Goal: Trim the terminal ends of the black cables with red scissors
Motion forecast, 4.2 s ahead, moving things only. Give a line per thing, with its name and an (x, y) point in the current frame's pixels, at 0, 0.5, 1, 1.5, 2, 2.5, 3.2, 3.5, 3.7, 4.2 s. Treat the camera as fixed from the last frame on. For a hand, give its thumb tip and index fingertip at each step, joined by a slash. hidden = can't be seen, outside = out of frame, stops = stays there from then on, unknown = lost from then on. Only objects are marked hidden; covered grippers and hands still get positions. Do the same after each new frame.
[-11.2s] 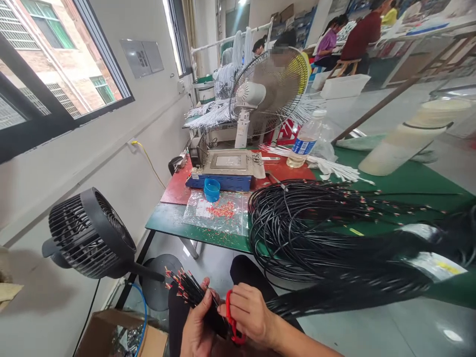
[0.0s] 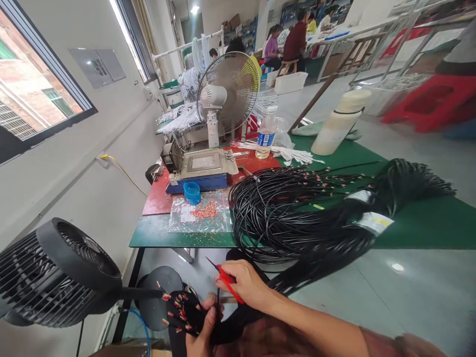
red scissors: (225, 280) (225, 289) (233, 305) (235, 307) (231, 288) (224, 289) (225, 299) (224, 295) stops
left hand: (213, 307)/(212, 301) (219, 304)/(218, 301) (207, 298)/(208, 305) (210, 297)/(212, 304) (210, 299)/(211, 297) (213, 302)/(212, 298) (212, 303)/(215, 313) stops
right hand: (222, 275)/(227, 284) (210, 297)/(219, 302) (227, 320)/(236, 311) (228, 315)/(244, 319) (218, 296)/(233, 305) (209, 288)/(220, 303) (212, 300)/(220, 313) (211, 295)/(219, 311) (209, 296)/(218, 315) (210, 292)/(219, 312)

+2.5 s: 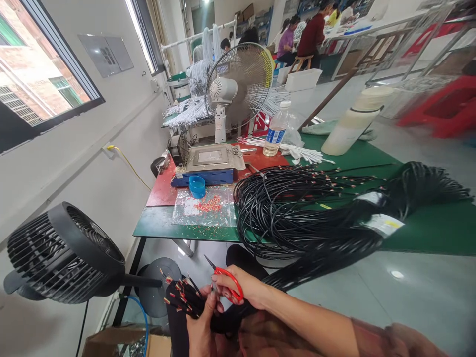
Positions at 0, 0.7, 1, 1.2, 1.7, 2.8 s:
red scissors: (225, 280) (226, 289) (225, 285) (224, 286) (225, 284) (227, 289)
left hand: (213, 291)/(212, 287) (213, 292)/(216, 301) (211, 293)/(216, 303) (212, 292)/(216, 301) (211, 292)/(217, 303) (213, 302)/(215, 307)
right hand: (211, 278)/(220, 293) (213, 289)/(220, 302) (212, 285)/(219, 300) (211, 285)/(218, 303) (212, 281)/(220, 301) (214, 289)/(224, 301)

